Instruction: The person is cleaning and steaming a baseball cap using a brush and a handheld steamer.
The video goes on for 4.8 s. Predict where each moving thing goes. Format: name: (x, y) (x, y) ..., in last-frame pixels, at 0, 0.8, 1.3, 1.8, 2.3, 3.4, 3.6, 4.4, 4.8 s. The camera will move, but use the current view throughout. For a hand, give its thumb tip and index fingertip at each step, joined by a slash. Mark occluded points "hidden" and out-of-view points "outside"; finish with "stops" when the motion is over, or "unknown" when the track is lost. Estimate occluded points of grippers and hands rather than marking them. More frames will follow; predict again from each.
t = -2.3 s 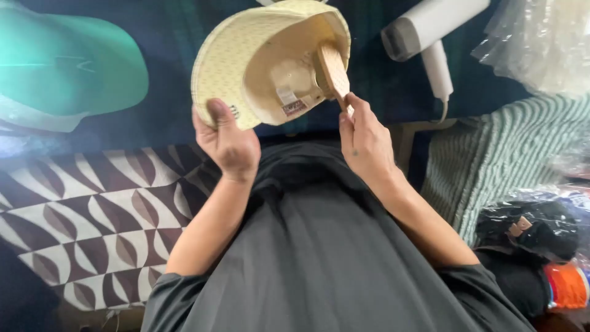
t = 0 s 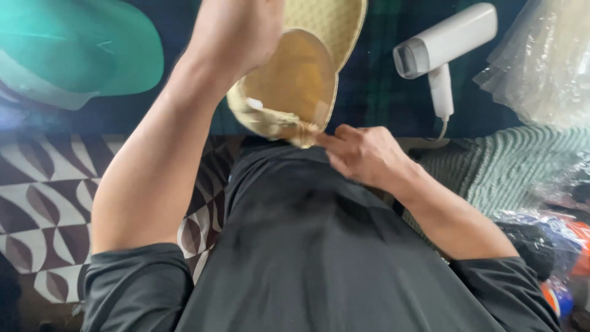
pale yellow patterned baseball cap: hidden (336, 72) (343, 55) (341, 51) (336, 46) (355, 41) (358, 44) (331, 55) (323, 60)
wooden-handled brush: (300, 132) (357, 90) (336, 104) (360, 85) (347, 75) (307, 123) (342, 73) (360, 84) (311, 77)
right hand: (332, 151)/(325, 141) (367, 124)/(359, 107) (360, 128)/(354, 110) (349, 126)/(356, 108) (355, 117)/(355, 89) (338, 136)/(330, 116) (355, 103)/(349, 85) (347, 122)/(354, 104) (334, 118)/(332, 99)

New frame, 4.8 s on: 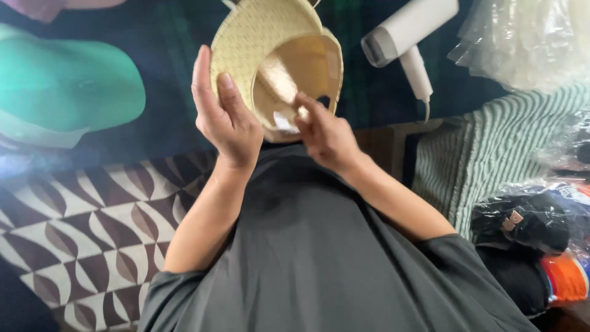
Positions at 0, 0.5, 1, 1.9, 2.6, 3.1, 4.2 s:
pale yellow patterned baseball cap: (278, 69) (266, 65) (270, 79) (290, 105) (303, 80) (309, 76) (278, 89)
wooden-handled brush: (284, 85) (326, 81) (305, 94) (314, 52) (334, 104) (294, 134) (344, 93)
left hand: (222, 80)/(203, 58) (201, 71)/(181, 48) (222, 77)/(208, 50) (260, 120)/(255, 91) (245, 111)/(249, 98) (246, 118)/(244, 98) (226, 79)/(226, 70)
right hand: (313, 120)/(308, 103) (333, 113)/(335, 90) (320, 129)/(325, 107) (333, 85)/(339, 63) (339, 143)/(344, 126) (318, 157)/(319, 137) (352, 128)/(356, 108)

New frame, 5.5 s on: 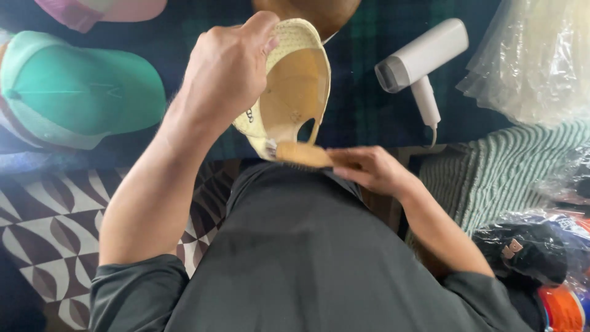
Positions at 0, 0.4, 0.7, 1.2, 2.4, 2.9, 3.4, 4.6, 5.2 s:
pale yellow patterned baseball cap: (288, 90) (274, 101) (282, 105) (295, 110) (289, 112) (294, 111) (296, 102) (299, 105) (302, 106)
wooden-handled brush: (309, 157) (352, 88) (357, 70) stops
white cardboard cap insert: (277, 54) (277, 54) (277, 54) (277, 54) (325, 40) (393, 95) (296, 121) (284, 116) (303, 117)
left hand: (255, 44)/(248, 54) (242, 82)/(247, 71) (255, 112)/(264, 102) (258, 125)/(264, 116) (267, 160)/(269, 147) (272, 151)/(274, 141) (272, 147)/(272, 139) (262, 133)/(245, 118) (287, 106)/(288, 104)
right hand: (340, 166)/(330, 147) (353, 116)/(355, 109) (348, 96)/(363, 88) (339, 109)/(352, 85) (321, 47)/(334, 27) (387, 147)/(397, 144) (266, 154)/(270, 130) (295, 121)/(275, 90) (328, 118)/(329, 122)

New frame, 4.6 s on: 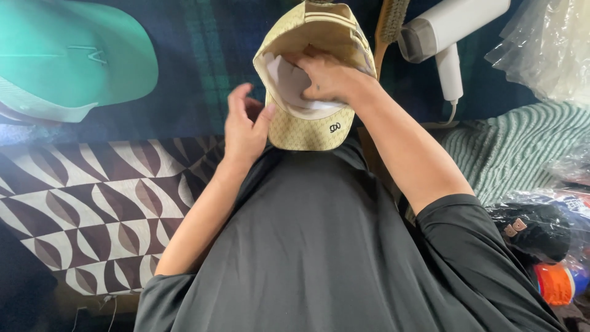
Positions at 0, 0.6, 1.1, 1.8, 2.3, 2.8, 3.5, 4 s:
white cardboard cap insert: (297, 88) (317, 89) (316, 89) (314, 90) (314, 90) (311, 95) (320, 103) (318, 102)
left hand: (272, 107)/(253, 88) (298, 75)/(299, 73) (296, 75)/(297, 70) (296, 76)/(303, 60) (298, 80)/(304, 61) (291, 92)/(298, 71) (322, 83)/(319, 68) (328, 93)/(329, 82)
right hand: (308, 94)/(287, 56) (344, 91)/(344, 95) (331, 110)/(320, 110) (325, 112)/(328, 110) (321, 112)/(327, 110) (330, 99)/(325, 104) (328, 106)/(337, 108) (338, 99)/(341, 106)

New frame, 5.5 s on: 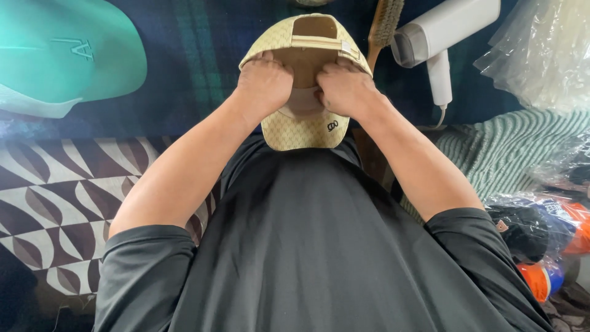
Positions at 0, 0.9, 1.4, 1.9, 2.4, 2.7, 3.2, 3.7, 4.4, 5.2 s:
pale yellow patterned baseball cap: (305, 81) (306, 84) (285, 71) (234, 84) (301, 68) (322, 13) outside outside (321, 17) (331, 19)
white cardboard cap insert: (305, 98) (306, 95) (287, 85) hidden hidden hidden hidden hidden hidden hidden
left hand: (276, 79)/(275, 80) (266, 91)/(248, 75) (246, 92)/(237, 66) (209, 80)/(230, 56) (227, 52)/(248, 35) outside outside outside outside outside
right hand: (319, 94)/(326, 88) (341, 94)/(344, 96) (366, 110)/(345, 100) (318, 86)/(287, 75) (373, 70)/(331, 49) outside outside outside (359, 3)/outside outside

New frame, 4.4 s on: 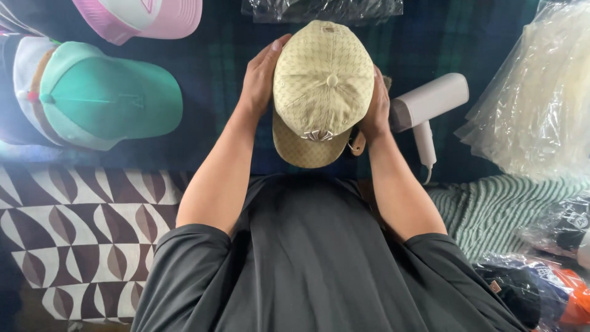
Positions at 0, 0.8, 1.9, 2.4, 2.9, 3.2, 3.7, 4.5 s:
pale yellow patterned baseball cap: (322, 92) (329, 94) (325, 107) (328, 111) (321, 112) (320, 110) (327, 109) (326, 97)
wooden-handled brush: (362, 136) (362, 136) (362, 136) (362, 136) (362, 136) (362, 136) (381, 122) (381, 34)
left hand: (280, 43)/(290, 39) (277, 77)/(292, 65) (279, 129)/(283, 130) (304, 64)/(317, 49) (312, 56)/(317, 44) (306, 53)/(304, 31) (294, 102)/(298, 72) (279, 86)/(278, 57)
right hand: (352, 83)/(366, 60) (384, 62)/(359, 55) (353, 136)/(351, 131) (371, 81)/(359, 55) (363, 67)/(346, 53) (378, 72)/(365, 79) (370, 135)/(379, 136) (386, 90)/(382, 79)

